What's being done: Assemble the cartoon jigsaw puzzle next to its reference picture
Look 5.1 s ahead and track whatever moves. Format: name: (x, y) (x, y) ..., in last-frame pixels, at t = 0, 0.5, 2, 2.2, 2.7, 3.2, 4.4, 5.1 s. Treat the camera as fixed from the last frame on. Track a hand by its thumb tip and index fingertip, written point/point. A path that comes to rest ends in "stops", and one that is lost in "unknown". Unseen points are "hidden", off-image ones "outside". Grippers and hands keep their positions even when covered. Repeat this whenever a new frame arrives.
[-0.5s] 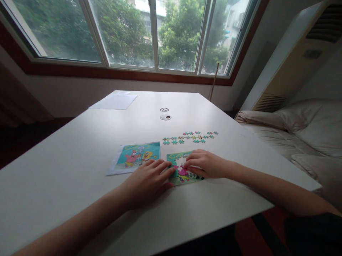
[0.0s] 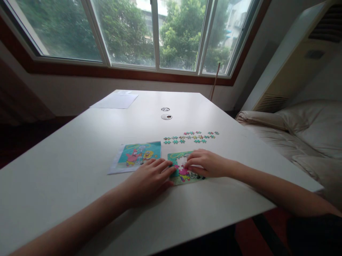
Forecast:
pink patterned jigsaw piece: (187, 133) (187, 134) (179, 158) (179, 159) (180, 163) (183, 166) stops
pink and teal jigsaw piece: (199, 132) (199, 132) (199, 132) (199, 132) (199, 132) (199, 132) (199, 132) (192, 139)
right hand: (190, 170)/(185, 170) (188, 134)/(187, 132) (179, 162)/(174, 159) (178, 163)/(174, 159) (179, 166)/(178, 162) (193, 167)/(190, 169) (200, 134)/(199, 133) (192, 138)/(190, 137)

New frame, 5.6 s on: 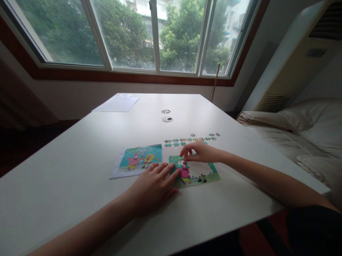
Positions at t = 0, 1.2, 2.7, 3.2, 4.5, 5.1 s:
teal jigsaw piece: (193, 135) (193, 135) (193, 135) (193, 134) (182, 158) (183, 160)
left hand: (176, 189)/(181, 172) (176, 189)/(180, 171) (176, 189)/(180, 172) (175, 188)/(181, 172) (176, 188)/(181, 172) (182, 179)/(184, 166)
right hand: (184, 160)/(181, 158) (188, 165)/(185, 166) (197, 134)/(195, 133) (193, 136)/(192, 135) (183, 161)/(182, 158) (219, 176)/(205, 152)

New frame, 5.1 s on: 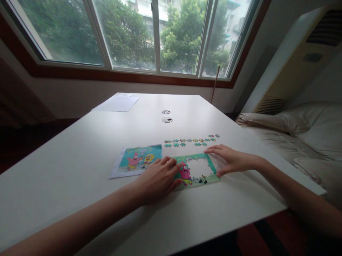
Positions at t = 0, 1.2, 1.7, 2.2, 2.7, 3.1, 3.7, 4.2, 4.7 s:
multicolored jigsaw piece: (211, 136) (212, 136) (211, 134) (199, 152) (196, 161) (192, 169) (191, 167) (190, 169) (191, 170)
left hand: (181, 180)/(184, 167) (184, 190)/(187, 179) (185, 189)/(188, 181) stops
right hand: (218, 177)/(205, 153) (213, 137)/(213, 136) (212, 136)/(214, 135) (199, 155)/(197, 153) (195, 158)/(195, 156) (191, 166)/(190, 165) (192, 164)/(193, 164) (191, 170)/(191, 169) (220, 132)/(219, 133)

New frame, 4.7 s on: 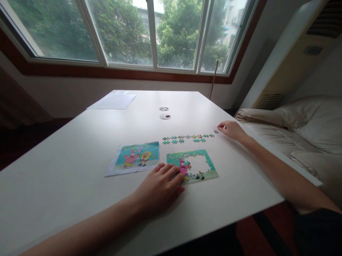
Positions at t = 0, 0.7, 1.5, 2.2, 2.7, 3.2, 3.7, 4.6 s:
teal patterned jigsaw piece: (216, 132) (216, 133) (189, 157) (186, 158) (187, 159) (187, 162) stops
right hand: (218, 128)/(217, 128) (216, 133)/(216, 133) (190, 156)/(190, 155) (188, 158)/(187, 157) (189, 158)/(190, 158) (192, 171)/(192, 170) stops

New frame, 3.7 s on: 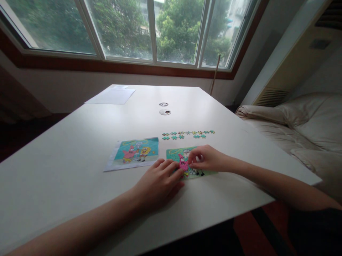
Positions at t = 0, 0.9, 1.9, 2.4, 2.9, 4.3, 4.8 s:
pale teal jigsaw piece: (188, 132) (188, 132) (188, 132) (187, 132) (190, 134) (187, 153) (187, 154)
left hand: (181, 182)/(186, 173) (181, 181)/(187, 174) (181, 181)/(186, 172) (180, 179)/(184, 172) (179, 175)/(181, 169) stops
right hand: (192, 166)/(190, 166) (193, 165)/(191, 164) (190, 133)/(188, 131) (187, 136)/(187, 134) (191, 136)/(189, 136) (187, 155)/(186, 154) (187, 156)/(187, 156)

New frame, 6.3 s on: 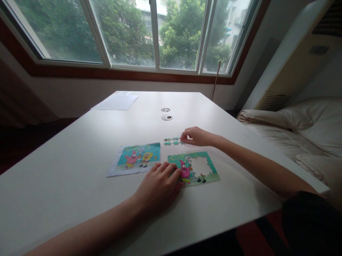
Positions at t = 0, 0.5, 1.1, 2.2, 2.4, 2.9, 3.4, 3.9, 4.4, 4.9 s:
teal patterned jigsaw piece: (175, 139) (176, 139) (187, 143) (192, 159) (192, 159) (191, 160) (193, 160) hidden hidden hidden
left hand: (180, 182)/(182, 174) (180, 182)/(183, 174) (181, 181)/(182, 175) (191, 176)/(191, 166) (190, 176)/(191, 166) (190, 176)/(191, 166) (190, 177)/(192, 166) (190, 182)/(194, 173) (191, 184)/(193, 179) (190, 184)/(192, 181)
right hand: (184, 142)/(182, 143) (177, 141)/(178, 139) (190, 145)/(186, 143) (195, 160)/(192, 159) (195, 160)/(193, 160) (193, 162)/(192, 163) (198, 163)/(194, 162) (202, 180)/(194, 167) (203, 183)/(192, 164) (203, 184)/(193, 165)

